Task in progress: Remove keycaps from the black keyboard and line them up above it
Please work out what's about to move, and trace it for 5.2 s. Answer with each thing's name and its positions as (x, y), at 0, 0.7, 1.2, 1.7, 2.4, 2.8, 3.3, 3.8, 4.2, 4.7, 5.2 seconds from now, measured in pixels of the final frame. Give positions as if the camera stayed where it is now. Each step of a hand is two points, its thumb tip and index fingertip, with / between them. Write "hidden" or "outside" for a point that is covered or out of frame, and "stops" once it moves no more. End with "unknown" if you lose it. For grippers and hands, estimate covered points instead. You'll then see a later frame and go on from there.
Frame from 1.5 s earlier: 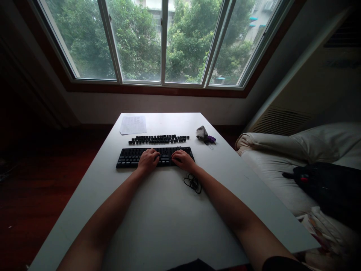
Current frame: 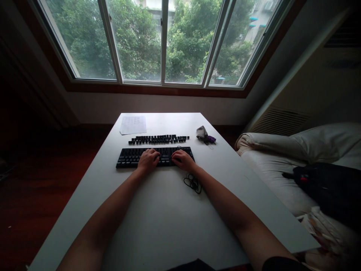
right hand: (174, 161)/(173, 161) (174, 161)/(173, 161) (174, 161)/(172, 161) (174, 161)/(173, 161) (174, 161)/(173, 161) (173, 160)/(172, 161) (174, 161)/(172, 161) (174, 161)/(173, 161) (174, 159)/(173, 159) (179, 155)/(175, 154) (190, 147)/(187, 147)

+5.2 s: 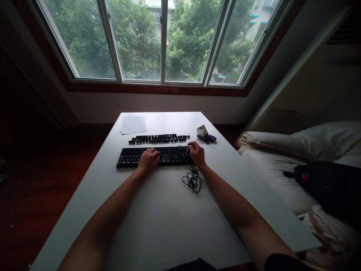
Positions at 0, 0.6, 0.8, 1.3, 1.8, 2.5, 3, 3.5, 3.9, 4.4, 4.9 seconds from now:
black keyboard: (156, 157) (156, 157) (156, 157) (156, 157) (156, 157) (156, 157) (163, 151) stops
bundled black keyboard cable: (192, 180) (191, 181) (188, 180) (191, 172) stops
left hand: (159, 157)/(161, 155) (159, 157)/(161, 155) (159, 157)/(161, 155) (157, 153)/(160, 153) (132, 141)/(133, 139) (129, 142)/(128, 140) (132, 143)/(130, 142) (132, 148)/(133, 146) stops
right hand: (190, 146)/(187, 146) (186, 149)/(182, 149) (182, 152)/(179, 151) (172, 161)/(169, 160) (170, 164)/(168, 159) (172, 163)/(169, 156) (178, 159)/(173, 153) stops

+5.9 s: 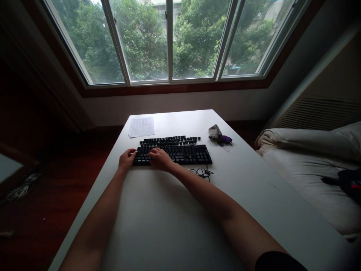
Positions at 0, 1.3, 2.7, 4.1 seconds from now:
right hand: (149, 160)/(147, 157) (139, 159)/(139, 151) (139, 161)/(139, 153) (140, 146)/(141, 143)

